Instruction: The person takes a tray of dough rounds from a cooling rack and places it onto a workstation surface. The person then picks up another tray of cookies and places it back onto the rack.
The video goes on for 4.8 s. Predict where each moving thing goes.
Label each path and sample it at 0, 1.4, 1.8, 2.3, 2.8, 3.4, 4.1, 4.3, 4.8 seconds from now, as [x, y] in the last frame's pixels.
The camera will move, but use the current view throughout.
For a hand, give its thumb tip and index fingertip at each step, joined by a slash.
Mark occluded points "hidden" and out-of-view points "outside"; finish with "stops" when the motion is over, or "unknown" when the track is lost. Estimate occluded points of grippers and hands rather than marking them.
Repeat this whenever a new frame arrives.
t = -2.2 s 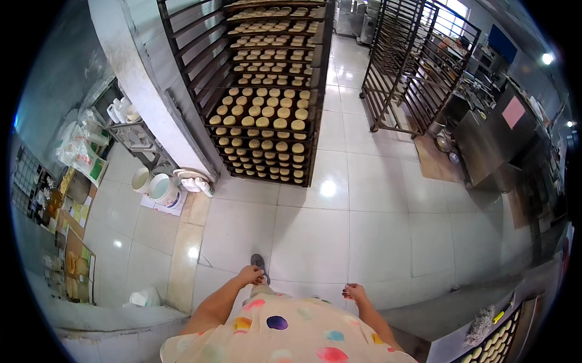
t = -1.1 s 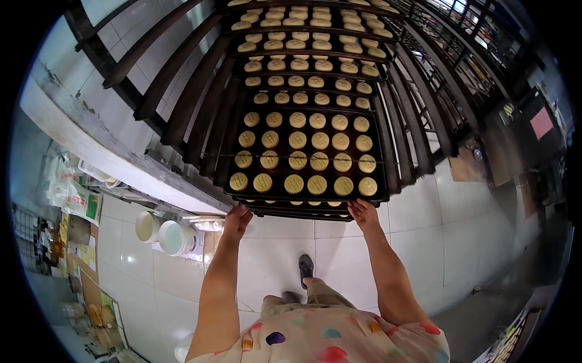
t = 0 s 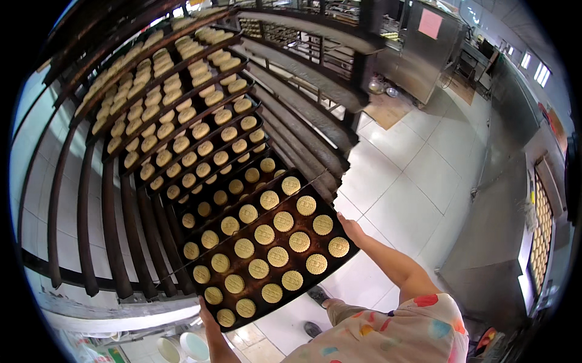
black baking tray of dough rounds: [269, 252] [497, 326] [516, 319] [516, 309] [515, 306] [513, 304] [518, 300] stops
left hand: [200, 297]/[209, 296] [477, 316]/[469, 312] [514, 292]/[506, 289] [516, 289]/[507, 290] [515, 289]/[507, 290] [511, 282]/[504, 284] [504, 284]/[493, 286] [504, 282]/[493, 283] [506, 284]/[497, 288]
right hand: [339, 214]/[341, 227] [504, 344]/[492, 350] unknown

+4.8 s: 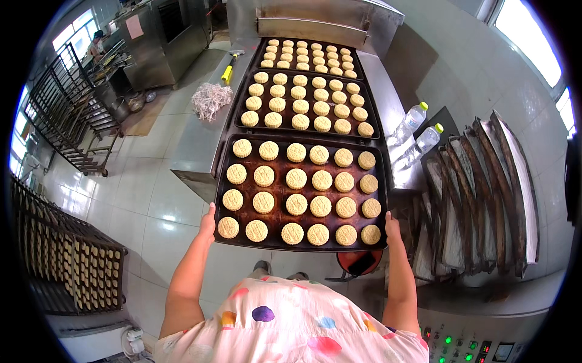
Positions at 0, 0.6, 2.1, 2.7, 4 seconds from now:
black baking tray of dough rounds: [306, 191] [304, 189] [304, 184] stops
left hand: [213, 203]/[221, 211] [214, 199]/[223, 208] [214, 195]/[221, 207] [217, 196]/[223, 209] [215, 188]/[217, 197]
right hand: [387, 211]/[386, 216] [388, 213]/[385, 217] [300, 198]/[307, 184] [289, 200]/[295, 187] [387, 212]/[386, 218]

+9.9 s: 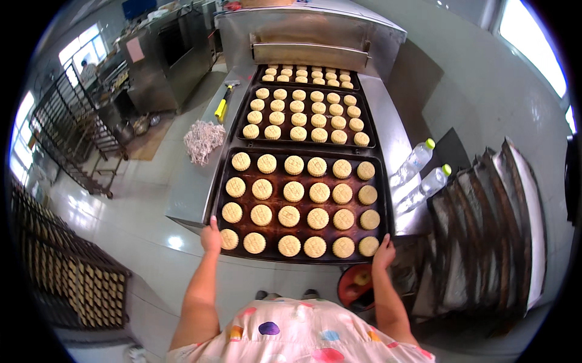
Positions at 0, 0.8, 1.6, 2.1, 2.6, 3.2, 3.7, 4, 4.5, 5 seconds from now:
black baking tray of dough rounds: [304, 204] [297, 205] [295, 205] [302, 189] [307, 185] [304, 184] [298, 183] [294, 185] [295, 181] [296, 180]
left hand: [214, 217]/[215, 232] [215, 218]/[219, 233] [229, 250]/[235, 244] [228, 235]/[232, 232] [230, 229]/[232, 225] [234, 227]/[236, 224] [234, 226]/[236, 223] [236, 225]/[237, 223] stops
right hand: [389, 234]/[386, 241] [390, 233]/[388, 240] [372, 261]/[370, 260] [368, 245]/[368, 248] [367, 239]/[366, 241] [369, 236]/[365, 237] [366, 231]/[363, 231] [367, 231]/[364, 232] [367, 230]/[362, 232] [354, 228]/[346, 234]

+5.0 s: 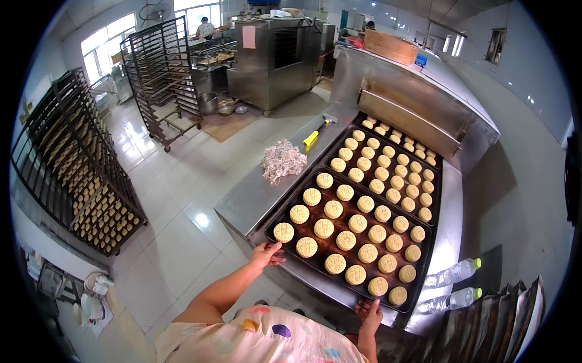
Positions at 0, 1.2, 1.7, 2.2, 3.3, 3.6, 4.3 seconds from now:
black baking tray of dough rounds: [354, 235] [372, 191] stops
black baking tray of dough rounds: hidden [92, 200] [92, 200] [92, 200] [94, 200] [95, 202] [103, 215]
left hand: [280, 244]/[278, 247] [171, 293]/[176, 294] [133, 282]/[138, 283] [107, 282]/[111, 284] [85, 231]/[85, 232] [84, 234]/[84, 234] [77, 239]/[85, 243]
right hand: [378, 300]/[368, 302] [211, 281]/[212, 282] [158, 259]/[161, 261] [123, 226]/[125, 228] [111, 198]/[113, 198] [114, 201]/[114, 200] [120, 189]/[128, 199]

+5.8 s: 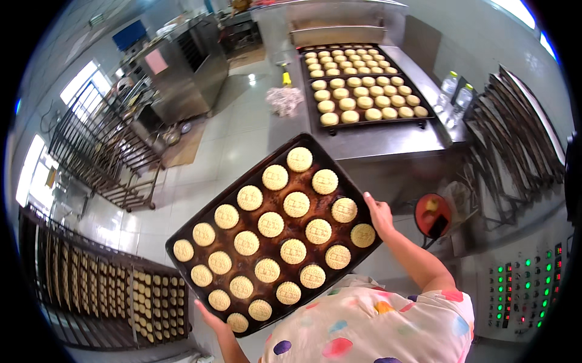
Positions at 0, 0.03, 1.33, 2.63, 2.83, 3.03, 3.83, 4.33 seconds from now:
black baking tray of dough rounds: [274, 236] [287, 228] [427, 162] [412, 141] [411, 138] [408, 143] [394, 162] [400, 160]
left hand: [196, 302]/[207, 291] [200, 295]/[211, 284] [317, 199]/[320, 207] stops
right hand: [368, 196]/[368, 207] [379, 193]/[377, 204] [465, 182]/[462, 195] [456, 174]/[454, 182] [461, 180]/[454, 188] [462, 184]/[457, 191] [457, 182]/[454, 185] [457, 181]/[453, 185]

